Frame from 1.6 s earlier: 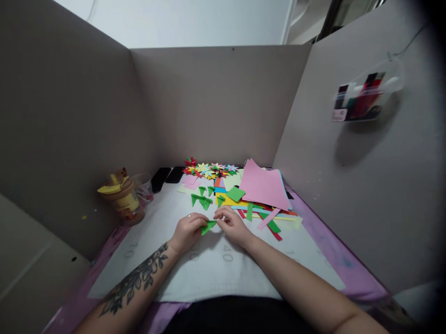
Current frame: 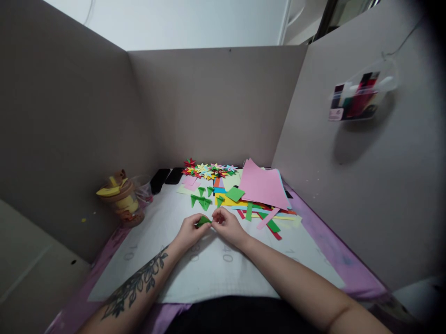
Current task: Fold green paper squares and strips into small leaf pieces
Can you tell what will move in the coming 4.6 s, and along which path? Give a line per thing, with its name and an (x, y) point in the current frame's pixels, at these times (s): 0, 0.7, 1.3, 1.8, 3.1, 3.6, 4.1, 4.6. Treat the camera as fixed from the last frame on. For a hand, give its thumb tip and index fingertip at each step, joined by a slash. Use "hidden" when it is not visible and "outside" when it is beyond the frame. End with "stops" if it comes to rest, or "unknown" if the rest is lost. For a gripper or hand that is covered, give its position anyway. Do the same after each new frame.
green folded paper leaf: (203, 221) (202, 218) (209, 217) (215, 217) (216, 213) (219, 212) (217, 215) (214, 210)
left hand: (209, 224)/(209, 225) (206, 219)/(203, 224) (205, 220)/(202, 209) (209, 226)/(207, 225) (208, 221)/(206, 221) stops
right hand: (214, 223)/(213, 218) (215, 222)/(215, 219) (213, 223)/(211, 221) (214, 221)/(215, 219) (210, 222)/(213, 218) (209, 221)/(211, 220) (225, 202)/(228, 203) (221, 207)/(224, 209)

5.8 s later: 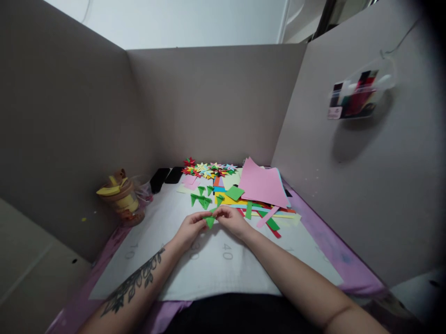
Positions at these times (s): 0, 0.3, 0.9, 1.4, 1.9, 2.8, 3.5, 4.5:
green folded paper leaf: (210, 221) (213, 220) (212, 211) (211, 210) (212, 212) (203, 213) (209, 216) (211, 215)
left hand: (209, 222)/(212, 214) (207, 228)/(214, 213) (207, 219)/(208, 215) (206, 217)/(205, 217) (205, 214)/(202, 209) (204, 213)/(199, 209) (206, 213)/(208, 211) (205, 216)/(205, 218)
right hand: (218, 218)/(214, 216) (220, 218)/(214, 216) (216, 215)/(215, 215) (213, 215)/(216, 215) (217, 210)/(223, 209) (212, 217)/(219, 215) (216, 222)/(208, 213) (218, 205)/(214, 214)

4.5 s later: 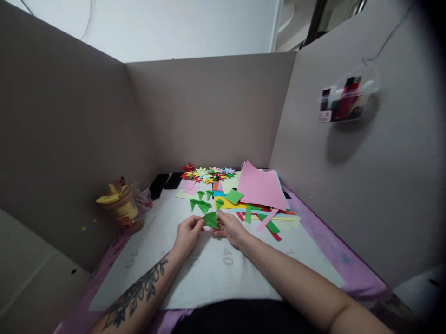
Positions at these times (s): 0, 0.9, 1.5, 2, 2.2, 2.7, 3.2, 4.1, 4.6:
green folded paper leaf: (211, 220) (213, 224) (212, 229) (213, 231) (213, 231) (211, 229) (210, 229) (211, 232) (208, 223)
left hand: (205, 221)/(205, 223) (207, 224)/(209, 221) (209, 227)/(211, 227) (210, 229)/(212, 229) (211, 229)/(212, 229) (208, 225)/(210, 228) (207, 226)/(208, 229) (210, 229)/(210, 233) (203, 220)/(203, 224)
right hand: (217, 210)/(213, 219) (217, 220)/(214, 222) (215, 226)/(212, 228) (215, 229)/(213, 230) (216, 229)/(214, 231) (216, 227)/(213, 229) (214, 227)/(212, 231) (214, 229)/(214, 232) (216, 223)/(218, 226)

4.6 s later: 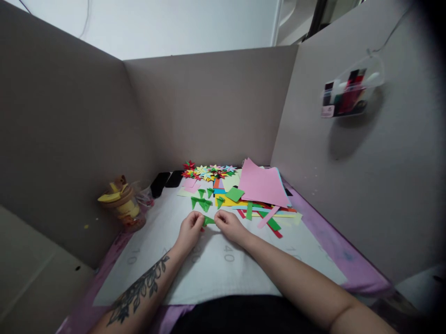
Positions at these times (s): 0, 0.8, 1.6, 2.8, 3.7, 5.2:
green folded paper leaf: (208, 221) (216, 219) (214, 228) (227, 203) (216, 191) (216, 191)
green paper square: (235, 194) (235, 194) (235, 194) (235, 194) (233, 195) (213, 212)
right hand: (216, 220)/(218, 224) (219, 213)/(221, 217) (216, 224)/(213, 225) (229, 199)/(229, 197) (233, 196)/(234, 191) (220, 202)/(215, 203)

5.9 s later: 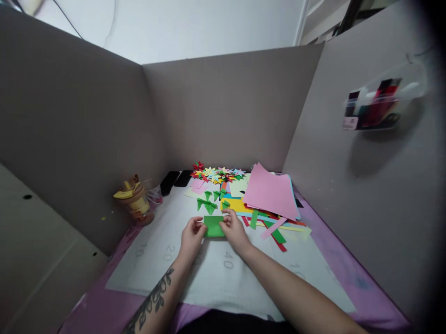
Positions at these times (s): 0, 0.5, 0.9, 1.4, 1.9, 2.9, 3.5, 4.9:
green paper square: (214, 226) (210, 228) (210, 225) (212, 225) (181, 212) (179, 217) stops
green paper square: (214, 226) (210, 228) (211, 225) (214, 226) (220, 220) (216, 219) (220, 219) (220, 220)
left hand: (207, 225)/(204, 219) (209, 231)/(206, 218) (206, 230)/(205, 216) (206, 225)/(203, 216) (189, 209)/(181, 199) (214, 220)/(213, 217) (218, 226)/(215, 224) (213, 222)/(211, 224)
right hand: (221, 221)/(222, 211) (222, 227)/(212, 218) (220, 230)/(210, 223) (221, 225)/(220, 229) (226, 218)/(224, 219) (223, 219)/(223, 219) (226, 216)/(229, 218) (227, 218)/(230, 221)

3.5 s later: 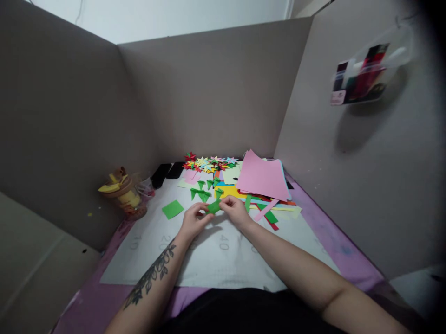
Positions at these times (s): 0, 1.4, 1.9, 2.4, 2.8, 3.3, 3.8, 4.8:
green paper square: (214, 207) (213, 208) (214, 209) (213, 210) (210, 215) (210, 213) (208, 213) (212, 209)
left hand: (212, 213)/(209, 211) (207, 210)/(205, 212) (206, 211)/(204, 214) (205, 210)/(202, 215) (203, 212)/(200, 209) (205, 212)/(203, 208) (204, 215)/(204, 209) (207, 213)/(207, 209)
right hand: (220, 203)/(222, 205) (221, 205)/(224, 207) (221, 205)/(223, 207) (221, 206)/(223, 207) (221, 212)/(217, 206) (216, 211)/(214, 214) (215, 211)/(214, 214) (219, 209)/(214, 206)

